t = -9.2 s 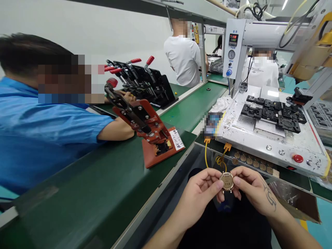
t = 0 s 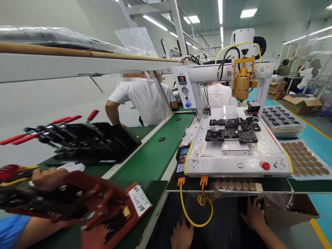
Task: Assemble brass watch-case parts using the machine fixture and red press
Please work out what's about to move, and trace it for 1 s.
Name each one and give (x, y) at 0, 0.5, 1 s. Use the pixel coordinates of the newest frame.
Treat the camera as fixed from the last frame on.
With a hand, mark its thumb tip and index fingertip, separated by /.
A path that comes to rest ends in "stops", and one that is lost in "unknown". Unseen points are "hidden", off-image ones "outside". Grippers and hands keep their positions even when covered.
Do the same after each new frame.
right hand: (244, 212)/(248, 197) (243, 217)/(237, 204) (240, 210)/(235, 205)

